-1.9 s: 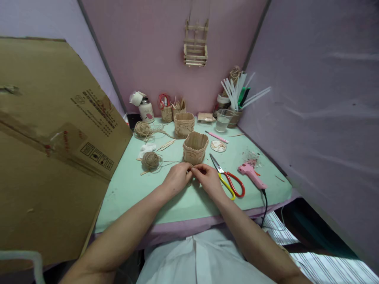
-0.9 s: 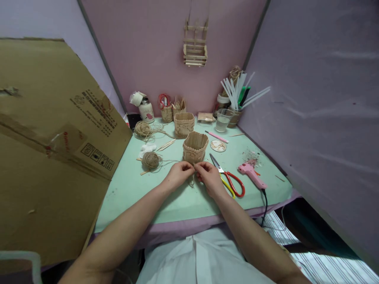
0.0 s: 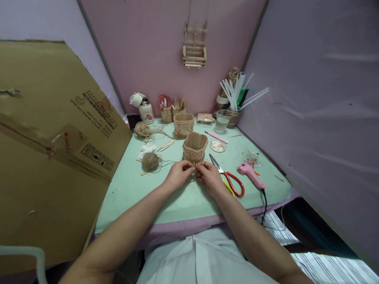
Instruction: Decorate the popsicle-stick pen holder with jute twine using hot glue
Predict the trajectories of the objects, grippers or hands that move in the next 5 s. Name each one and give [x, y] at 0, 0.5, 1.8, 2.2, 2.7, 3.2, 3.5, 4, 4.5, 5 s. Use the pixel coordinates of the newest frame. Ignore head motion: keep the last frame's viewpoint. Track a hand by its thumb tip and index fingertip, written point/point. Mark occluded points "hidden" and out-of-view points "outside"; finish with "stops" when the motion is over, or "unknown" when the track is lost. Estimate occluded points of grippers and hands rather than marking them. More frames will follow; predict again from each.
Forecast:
left hand: [195, 168]/[195, 170] [192, 167]/[193, 169] [186, 163]/[187, 164] [188, 162]/[187, 163] [187, 160]/[188, 162] [187, 160]/[187, 162] [187, 159]/[187, 162] [186, 159]/[187, 161] [188, 160]/[188, 160] [192, 164]/[191, 168]

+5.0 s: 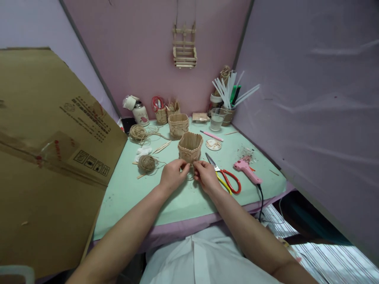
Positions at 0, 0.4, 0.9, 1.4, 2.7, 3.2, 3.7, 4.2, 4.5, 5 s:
red and yellow scissors: [221, 173] [221, 173] [221, 173] [220, 173] [201, 194] [200, 197] [222, 170] stops
small jute twine bow: [191, 170] [193, 172] [192, 170] [188, 184] [174, 194] [172, 197] [176, 176] [187, 173] [194, 173] [182, 168]
left hand: [188, 164]/[188, 168] [194, 168]/[194, 170] [195, 168]/[191, 170] [191, 179]/[188, 181] [178, 189]/[177, 191] [175, 194]/[174, 197] [178, 174]/[177, 177] [193, 170]/[190, 172] [196, 170]/[193, 174] [183, 169]/[181, 170]
right hand: [192, 162]/[195, 165] [192, 163]/[195, 167] [193, 165]/[195, 167] [222, 179]/[228, 181] [205, 193]/[208, 203] [200, 205]/[209, 204] [221, 181]/[227, 180] [210, 172]/[209, 172] [193, 168]/[195, 172] [198, 166]/[205, 152]

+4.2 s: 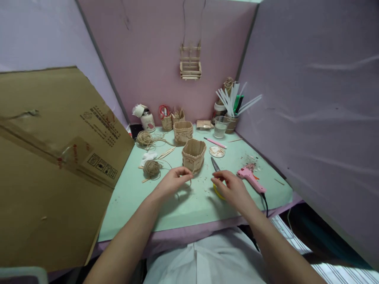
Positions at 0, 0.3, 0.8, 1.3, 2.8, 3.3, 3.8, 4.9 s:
popsicle-stick pen holder with twine trim: [194, 155] [194, 155] [194, 155] [194, 155] [193, 171] [193, 171] [192, 172] [185, 175]
pink hot glue gun: [250, 177] [250, 177] [250, 177] [250, 177] [250, 177] [246, 174] [244, 168] [217, 194]
small jute twine bow: [190, 178] [197, 179] [186, 174] [185, 170] [167, 162] [187, 140] [192, 146] [183, 149]
left hand: [196, 176]/[193, 178] [199, 177]/[196, 180] [186, 174]/[184, 176] [186, 168]/[186, 171] [166, 166]/[166, 167] [187, 141]/[186, 143] [195, 147]/[192, 150] [185, 148]/[183, 151]
right hand: [212, 179]/[212, 178] [197, 174]/[198, 178] [201, 172]/[208, 159] [192, 168]/[207, 147] [261, 215]/[259, 206] [242, 177]/[252, 177] [246, 172]/[236, 177] [224, 203]/[215, 207]

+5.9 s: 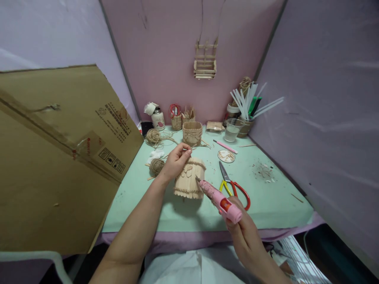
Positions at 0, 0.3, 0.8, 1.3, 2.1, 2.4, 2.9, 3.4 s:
popsicle-stick pen holder with twine trim: [190, 179] [190, 179] [190, 179] [190, 179] [190, 178] [191, 177] [196, 173] [194, 171]
pink hot glue gun: [222, 204] [222, 204] [222, 203] [222, 204] [223, 202] [227, 202] [246, 193] [261, 175]
small jute twine bow: [189, 151] [189, 151] [190, 151] [190, 150] [190, 150] [192, 149] [200, 145] hidden
left hand: [192, 150]/[190, 153] [192, 150]/[190, 153] [192, 150]/[190, 152] [193, 150]/[190, 153] [192, 150]/[190, 153] [194, 150]/[192, 152] [201, 146]/[200, 148] [249, 178]/[238, 179]
right hand: [228, 214]/[220, 218] [228, 213]/[220, 217] [228, 214]/[219, 216] [228, 214]/[219, 217] [228, 214]/[219, 215] [231, 212]/[218, 212] [249, 203]/[234, 207] [252, 181]/[245, 175]

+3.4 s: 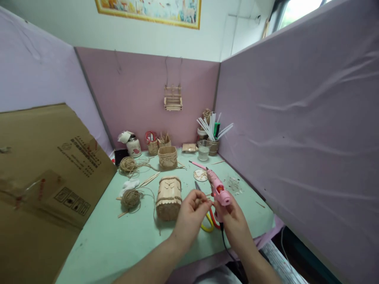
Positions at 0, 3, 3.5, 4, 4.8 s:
pink hot glue gun: [219, 192] [204, 186] [204, 187] [202, 185] [213, 193]
long translucent glue stick: hidden hidden [255, 189] [263, 202] [275, 218]
left hand: [211, 196]/[205, 199] [214, 199]/[211, 199] [214, 198]/[211, 200] [213, 202]/[208, 205] [218, 213]/[214, 215]

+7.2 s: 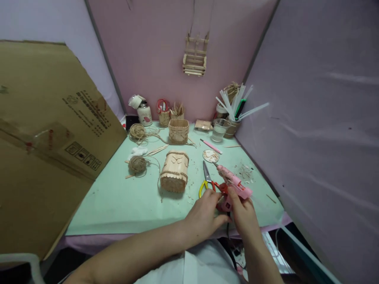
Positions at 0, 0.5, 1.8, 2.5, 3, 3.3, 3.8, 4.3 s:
popsicle-stick pen holder with twine trim: [175, 172] [175, 172] [167, 178] [166, 179] [167, 179] [167, 179] [166, 179] [170, 173]
pink hot glue gun: [234, 187] [220, 188] [201, 196] [201, 195] [201, 196] [201, 196] [201, 196] [228, 192]
long translucent glue stick: [290, 235] [295, 227] [267, 239] [265, 237] [266, 237] [266, 237] [265, 237] [298, 230]
left hand: [228, 218]/[225, 203] [175, 171]/[178, 141] [161, 199]/[164, 159] [161, 201]/[164, 160] [161, 202]/[164, 160] [161, 201]/[164, 160] [161, 201]/[164, 161] [167, 191]/[170, 151]
right hand: [228, 187]/[221, 188] [215, 187]/[207, 194] [195, 201]/[189, 185] [195, 202]/[188, 187] [194, 202]/[188, 185] [194, 202]/[187, 186] [195, 203]/[186, 188] [223, 188]/[212, 182]

